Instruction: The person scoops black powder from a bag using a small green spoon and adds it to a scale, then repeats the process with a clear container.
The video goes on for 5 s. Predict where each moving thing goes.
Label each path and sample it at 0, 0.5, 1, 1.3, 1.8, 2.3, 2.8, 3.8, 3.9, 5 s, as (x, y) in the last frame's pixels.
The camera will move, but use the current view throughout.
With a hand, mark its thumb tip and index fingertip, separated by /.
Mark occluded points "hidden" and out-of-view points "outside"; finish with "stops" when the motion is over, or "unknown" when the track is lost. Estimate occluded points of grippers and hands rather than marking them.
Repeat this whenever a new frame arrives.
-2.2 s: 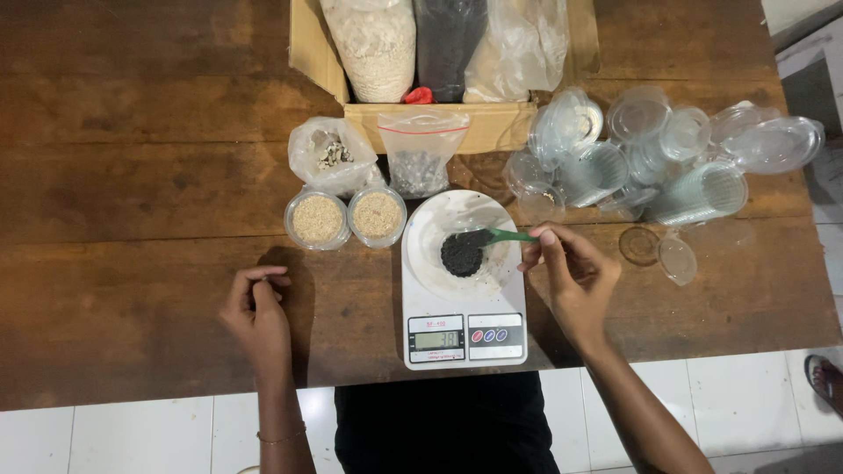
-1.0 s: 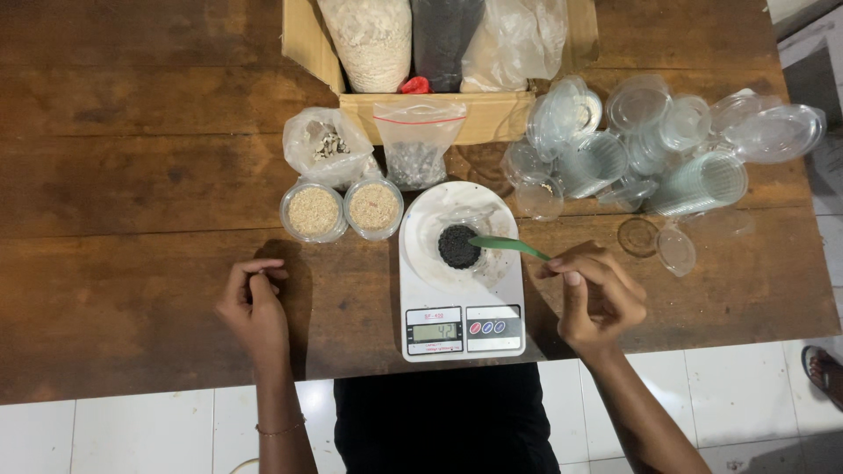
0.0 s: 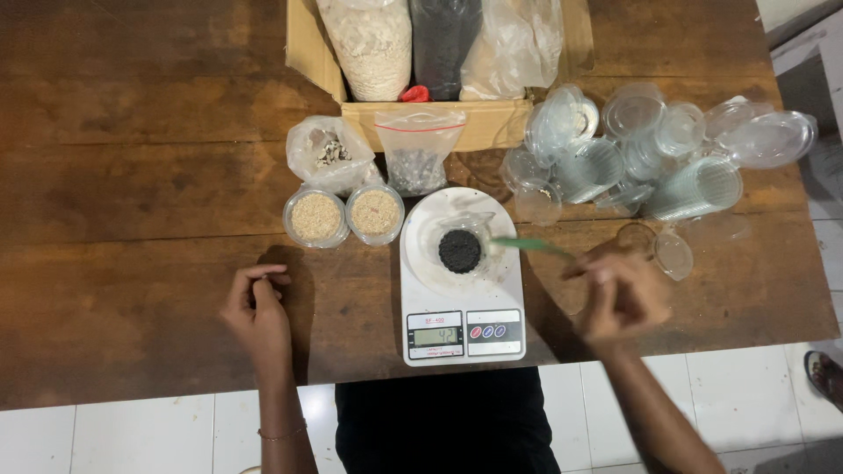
small green plastic spoon: (529, 245) outside outside outside outside outside (572, 194) (498, 238) (499, 236) (516, 243)
right hand: (598, 262)/(585, 267) outside outside outside outside outside (636, 161)/(612, 173) (548, 225)/(531, 228) (550, 221)/(532, 225) (569, 224)/(551, 231)

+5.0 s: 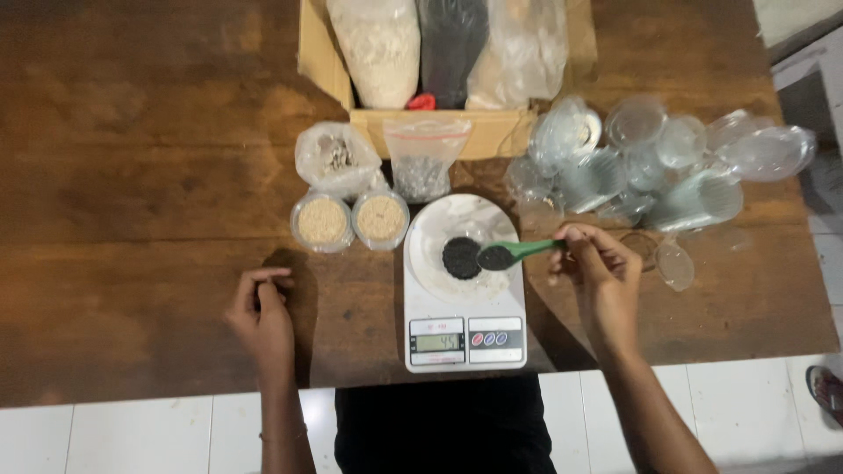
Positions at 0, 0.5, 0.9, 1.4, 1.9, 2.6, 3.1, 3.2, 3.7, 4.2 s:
small green plastic spoon: (519, 250) outside outside outside stops
clear lidded cup of black powder: (464, 254) (464, 254) (464, 254) (464, 254) (468, 252) (477, 282) (476, 295) (476, 296) (478, 302) (402, 297)
left hand: (269, 285)/(288, 274) (265, 288)/(285, 272) (265, 290)/(282, 276) (260, 289)/(280, 273) (326, 314)/(349, 301) (439, 279)/(464, 253) (458, 308)/(461, 251) (466, 297)/(470, 268) (467, 296)/(465, 270) (387, 296)/(389, 275)
right hand: (571, 233)/(553, 239) outside outside (513, 281)/(528, 217) (455, 280)/(484, 230) (465, 318)/(491, 262) (486, 292)/(476, 268) (484, 295)/(472, 268) (492, 284)/(485, 266) (490, 294)/(471, 274)

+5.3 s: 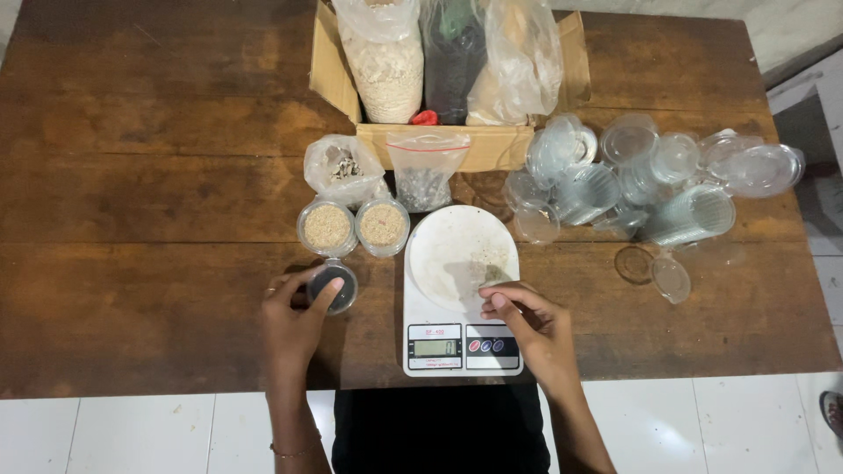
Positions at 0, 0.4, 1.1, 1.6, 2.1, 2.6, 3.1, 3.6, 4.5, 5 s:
clear plastic cup with hinged lid: hidden hidden (713, 207) (717, 202) (739, 195) (538, 253) (456, 293) (465, 275) (461, 261) (451, 252)
left hand: (337, 286)/(324, 269) (295, 278)/(290, 289) (324, 282)/(349, 286) (325, 287)/(350, 293) (327, 286)/(351, 294) (491, 356)/(449, 256) (473, 340)/(449, 287) (469, 311)/(464, 245) (407, 297)/(429, 245) (378, 320)/(409, 317)
right hand: (494, 299)/(480, 294) (517, 300)/(519, 295) (703, 232)/(699, 227) (699, 228)/(708, 222) (725, 217)/(727, 217) (537, 305)/(553, 309) (522, 320)/(520, 315) (463, 313)/(497, 246) (462, 300)/(496, 264) (509, 368)/(508, 364)

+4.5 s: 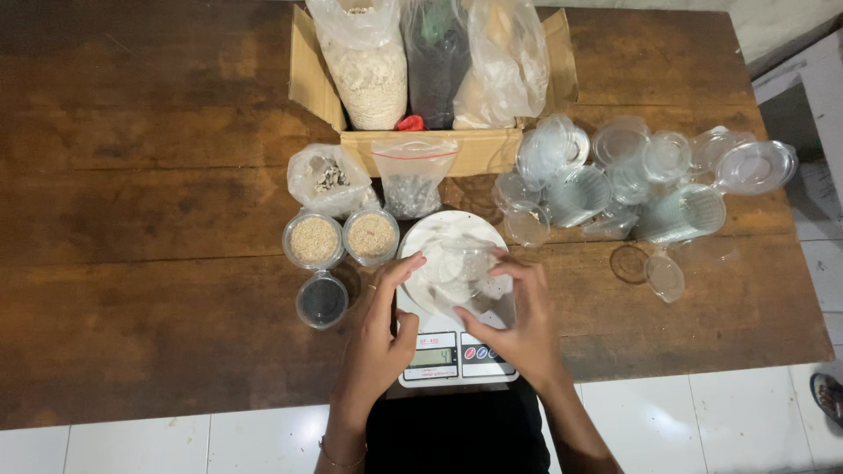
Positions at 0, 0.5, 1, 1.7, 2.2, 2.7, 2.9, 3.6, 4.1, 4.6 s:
small green plastic spoon: (445, 16) (445, 16) (445, 16) outside outside outside outside outside outside (592, 144)
left hand: (402, 314)/(422, 260) (373, 338)/(405, 333) (376, 351)/(401, 347) (394, 353)/(410, 359) stops
right hand: (458, 313)/(492, 275) (508, 379)/(507, 375) (505, 388)/(512, 387) outside outside outside outside outside outside (668, 111)/(643, 130)

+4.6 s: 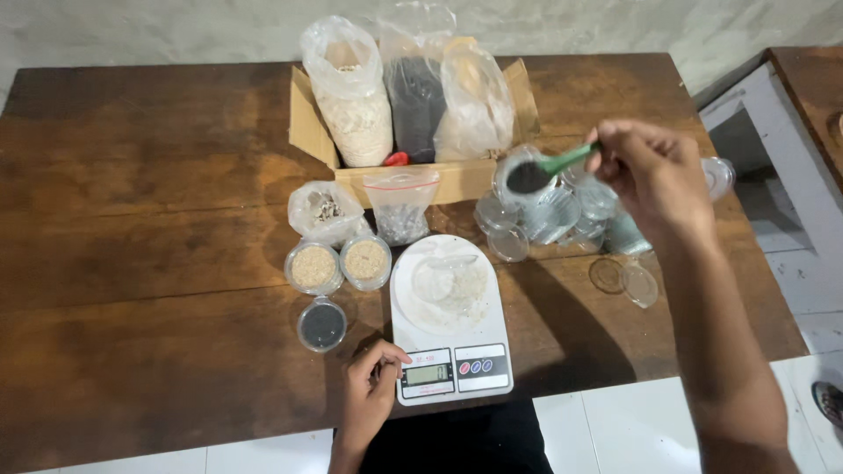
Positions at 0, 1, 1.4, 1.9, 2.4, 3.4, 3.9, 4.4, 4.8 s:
small green plastic spoon: (553, 165) (484, 275) (483, 273) (532, 254) (497, 180) (436, 51) (442, 14) (461, 13) (507, 132)
left hand: (389, 364)/(406, 366) (389, 365)/(408, 367) (389, 365)/(407, 367) (390, 365)/(407, 371) (382, 370)/(393, 383) stops
right hand: (606, 132)/(588, 148) (519, 266)/(510, 265) (518, 276)/(511, 274) (603, 256)/(586, 260) (511, 20)/(514, 48) (451, 17)/(440, 39) outside outside (553, 100)/(540, 116)

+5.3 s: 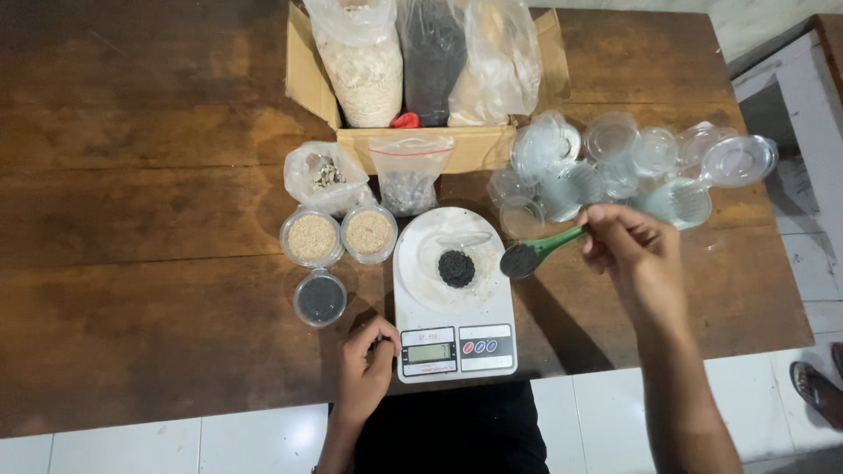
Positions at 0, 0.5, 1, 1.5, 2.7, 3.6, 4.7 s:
small green plastic spoon: (543, 246) (492, 256) (493, 249) (506, 266) outside outside (557, 92)
right hand: (596, 215)/(580, 224) (530, 246)/(517, 245) (529, 254)/(521, 251) (570, 281)/(555, 287) outside outside (622, 64)/(602, 81)

